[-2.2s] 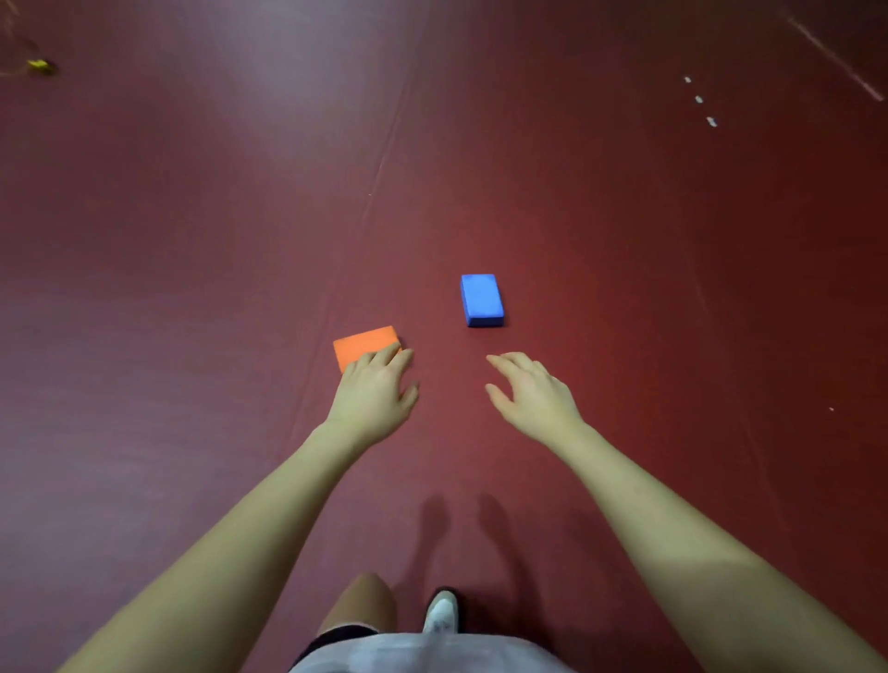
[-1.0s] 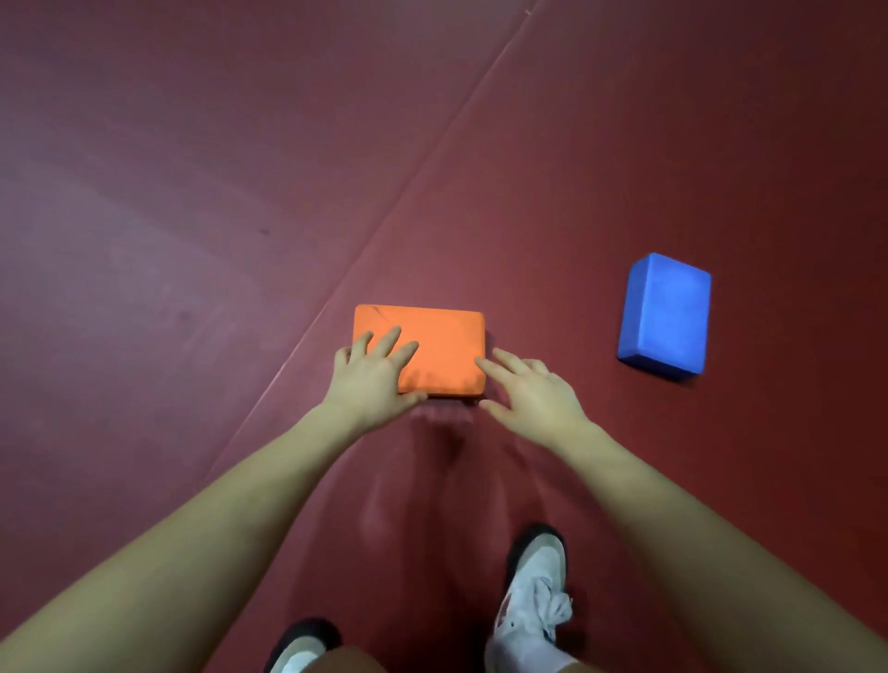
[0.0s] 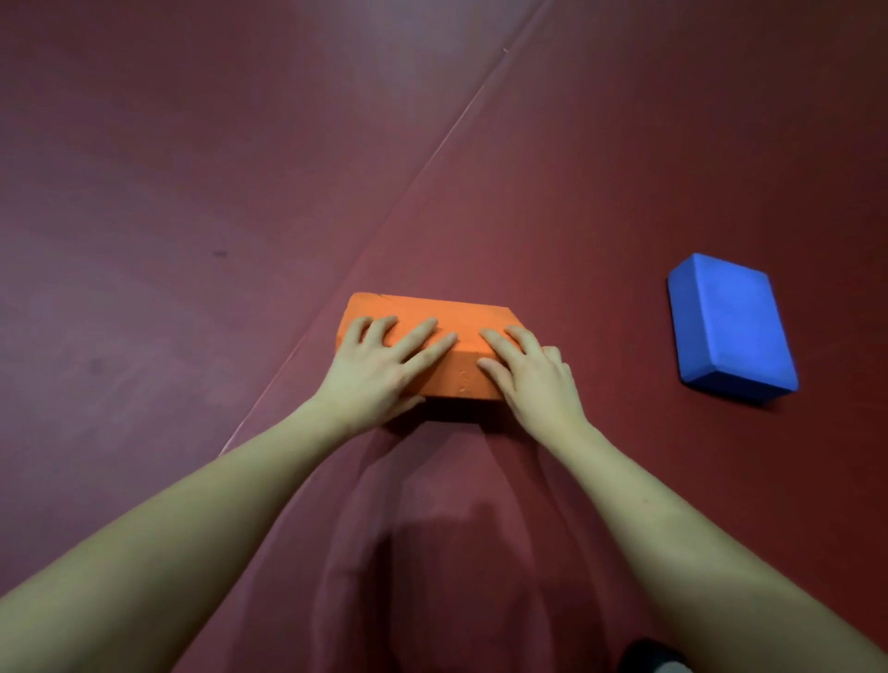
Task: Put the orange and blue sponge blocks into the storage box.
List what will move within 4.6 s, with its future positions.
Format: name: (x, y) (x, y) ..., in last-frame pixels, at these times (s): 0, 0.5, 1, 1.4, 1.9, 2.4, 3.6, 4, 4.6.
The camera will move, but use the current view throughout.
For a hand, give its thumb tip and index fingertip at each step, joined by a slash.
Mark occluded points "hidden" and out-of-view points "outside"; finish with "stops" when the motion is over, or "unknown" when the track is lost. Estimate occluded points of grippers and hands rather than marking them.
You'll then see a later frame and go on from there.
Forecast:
orange sponge block: (433, 347) (607, 284) (669, 291) (682, 303) (718, 327) (792, 268) hidden hidden hidden
blue sponge block: (731, 327) (731, 327) (731, 323) (749, 311) (778, 316) (838, 304) hidden hidden hidden
left hand: (416, 406)/(442, 332) (620, 313)/(587, 268) (694, 304)/(671, 261) (709, 315)/(683, 270) (741, 342)/(717, 297) (828, 298)/(783, 243) unknown
right hand: (481, 360)/(484, 327) (661, 290)/(677, 242) (685, 355)/(725, 315) (757, 335)/(765, 302) (772, 354)/(813, 314) (870, 351)/outside unknown

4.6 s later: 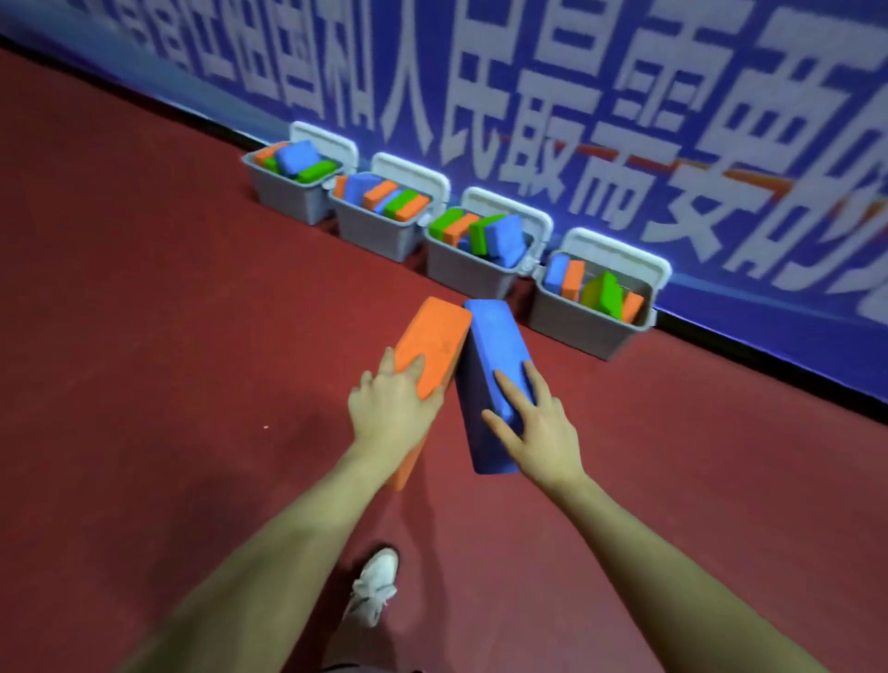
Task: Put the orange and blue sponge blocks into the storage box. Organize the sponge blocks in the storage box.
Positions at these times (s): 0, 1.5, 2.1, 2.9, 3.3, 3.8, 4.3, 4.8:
orange sponge block: (423, 372) (641, 160) (624, 193) (607, 260) (604, 267) (600, 252) (585, 256) (585, 256)
blue sponge block: (495, 382) (669, 187) (653, 210) (630, 266) (625, 268) (621, 247) (608, 255) (607, 252)
left hand: (441, 386)/(422, 351) (643, 167)/(632, 161) (626, 195)/(617, 193) (608, 266)/(603, 252) (601, 289)/(606, 268) (593, 267)/(594, 255) (580, 278)/(580, 257) (580, 274)/(580, 258)
right hand: (487, 411)/(497, 369) (662, 194)/(670, 184) (646, 212)/(650, 213) (622, 274)/(629, 271) (614, 280)/(625, 272) (613, 265)/(621, 254) (601, 269)/(617, 261) (600, 267)/(615, 256)

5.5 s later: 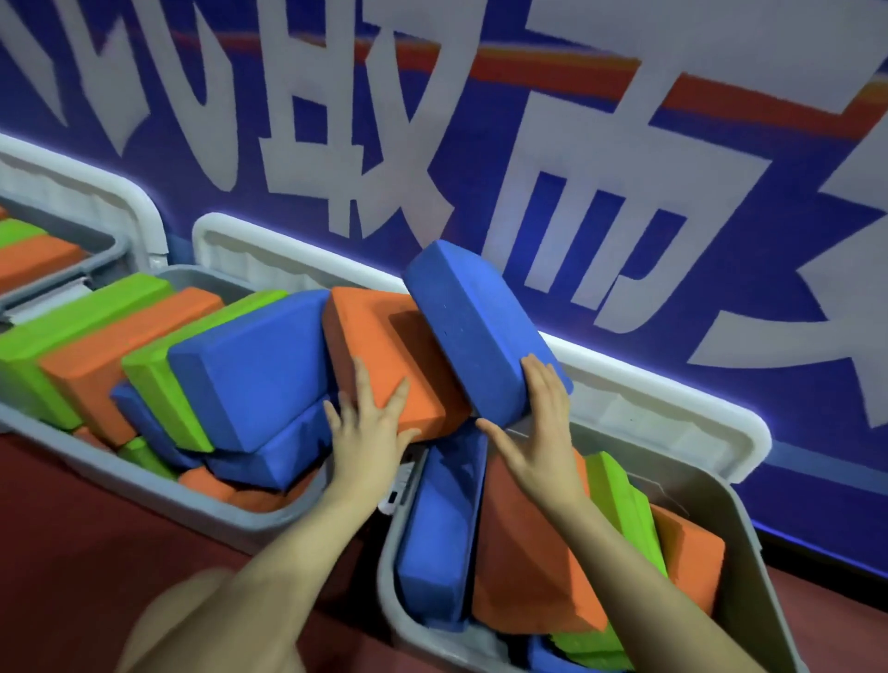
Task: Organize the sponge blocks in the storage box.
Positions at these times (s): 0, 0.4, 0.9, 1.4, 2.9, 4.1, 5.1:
orange sponge block: (393, 364) (415, 386) (414, 421) (446, 445) stops
blue sponge block: (483, 333) (494, 341) (441, 339) (396, 351) (398, 359) (431, 398) (431, 398)
blue sponge block: (441, 527) (441, 527) (441, 527) (441, 527) (485, 514) (455, 313) (430, 302)
left hand: (411, 454)/(400, 393) (441, 471)/(426, 420) (417, 404)/(394, 340) (439, 402)/(435, 336) (473, 412)/(453, 342) (461, 315)/(447, 230) (391, 351)/(373, 291)
right hand: (480, 416)/(523, 360) (500, 424)/(538, 365) (458, 416)/(475, 353) (471, 445)/(477, 400) (474, 517)/(503, 470) (479, 389)/(515, 288) (457, 379)/(468, 324)

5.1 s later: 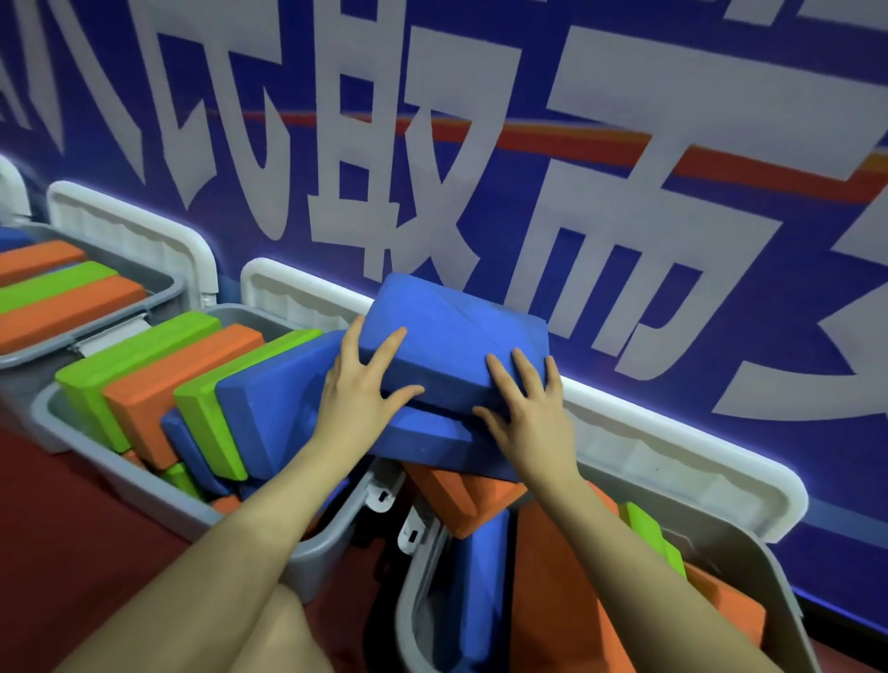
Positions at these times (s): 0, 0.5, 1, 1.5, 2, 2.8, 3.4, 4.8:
blue sponge block: (455, 344) (440, 350) (409, 336) stops
orange sponge block: (566, 590) (566, 590) (605, 601) (608, 578) (591, 567) (551, 550) (544, 557) (518, 545)
green sponge block: (644, 534) (644, 534) (668, 611) (653, 610) (637, 601) (609, 603) (616, 610) (564, 587)
orange sponge block: (724, 606) (724, 606) (724, 606) (724, 606) (724, 606) (724, 606) (724, 606) outside
left hand: (417, 390)/(404, 334) (449, 410)/(432, 363) (596, 629)/(579, 545) (589, 647)/(625, 580) (592, 629)/(598, 558) (514, 671)/(526, 590) (541, 620)/(538, 587) (659, 636)/(652, 580)
right hand: (479, 419)/(491, 367) (523, 431)/(547, 383) outside/(609, 578) outside/(666, 600) (605, 656)/(633, 581) (578, 653)/(596, 585) (611, 650)/(633, 583) outside/(706, 611)

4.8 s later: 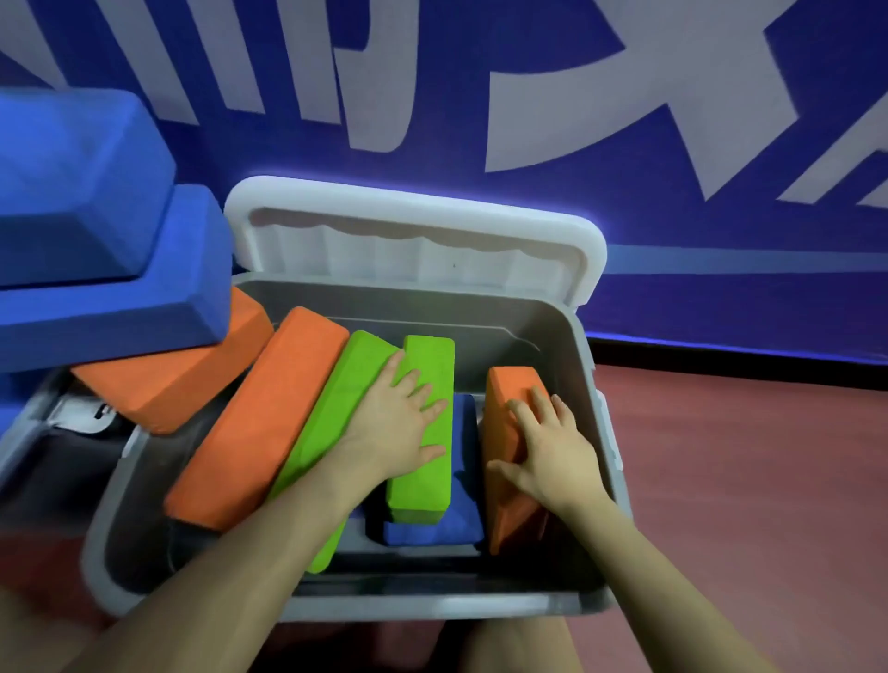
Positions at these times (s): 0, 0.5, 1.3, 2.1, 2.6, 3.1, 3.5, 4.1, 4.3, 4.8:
green sponge block: (333, 437) (332, 435) (329, 428) (342, 423) (334, 428) (275, 501) (275, 501) (275, 501) (275, 501) (300, 463)
green sponge block: (423, 427) (423, 427) (423, 427) (429, 417) (448, 419) (469, 239) (224, 5) outside outside outside
orange sponge block: (515, 455) (522, 461) (513, 386) (477, 416) stops
left hand: (450, 443)/(450, 388) (453, 433)/(445, 389) (448, 393)/(444, 347) (354, 505)/(346, 440) (350, 493)/(348, 428) (451, 398)/(425, 266) (61, 122)/outside outside outside (339, 481)/(344, 397)
right hand: (490, 466)/(509, 398) (511, 502)/(518, 434) (481, 422)/(497, 382) (403, 477)/(417, 425) (423, 468)/(438, 417) (470, 357)/(515, 246) (138, 51)/outside outside outside (406, 448)/(414, 414)

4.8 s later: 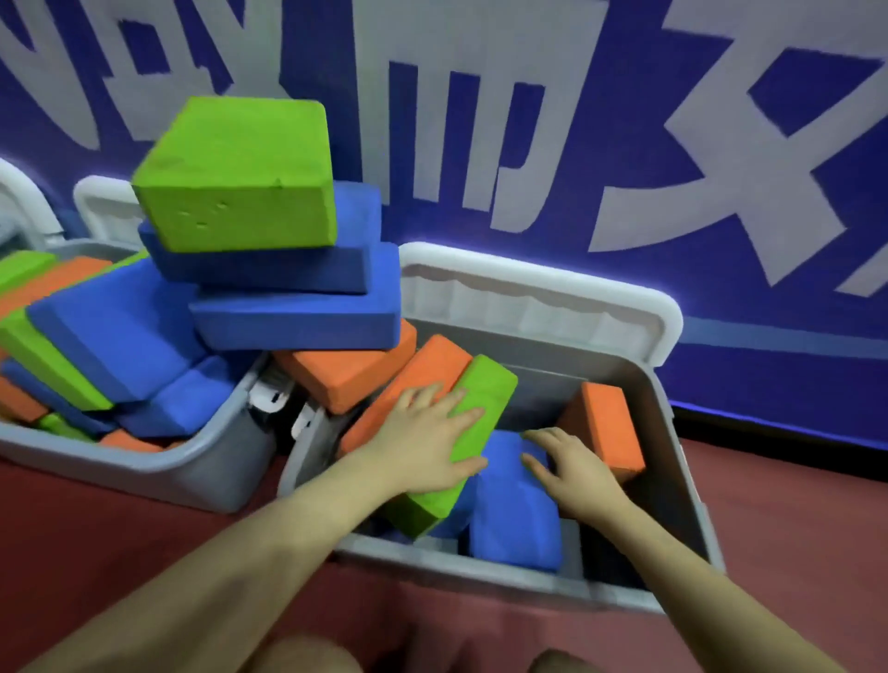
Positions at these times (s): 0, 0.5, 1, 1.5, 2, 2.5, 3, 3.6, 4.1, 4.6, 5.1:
green sponge block: (455, 441) (464, 411) (462, 413) (452, 425) stops
blue sponge block: (516, 502) (511, 497) (509, 486) (517, 454) (526, 463) (546, 465) (571, 422) (542, 446) (549, 426) (553, 423) (559, 429)
left hand: (481, 460)/(483, 401) (467, 458)/(471, 428) (462, 460)/(468, 424) (519, 488)/(513, 467) (496, 546)/(499, 462) (515, 515)/(526, 440) (574, 452)/(549, 407) (548, 478)/(539, 434) (553, 465)/(570, 404) (556, 475)/(555, 425) (570, 470)/(579, 394)
right hand: (519, 455)/(520, 434) (500, 519)/(500, 475) (500, 552)/(501, 486) (527, 463)/(535, 470) (540, 529)/(548, 462) (560, 503)/(566, 439) (598, 428)/(592, 399) (592, 455)/(591, 428) (589, 478)/(601, 410) (595, 474)/(597, 418) (590, 487)/(601, 418)

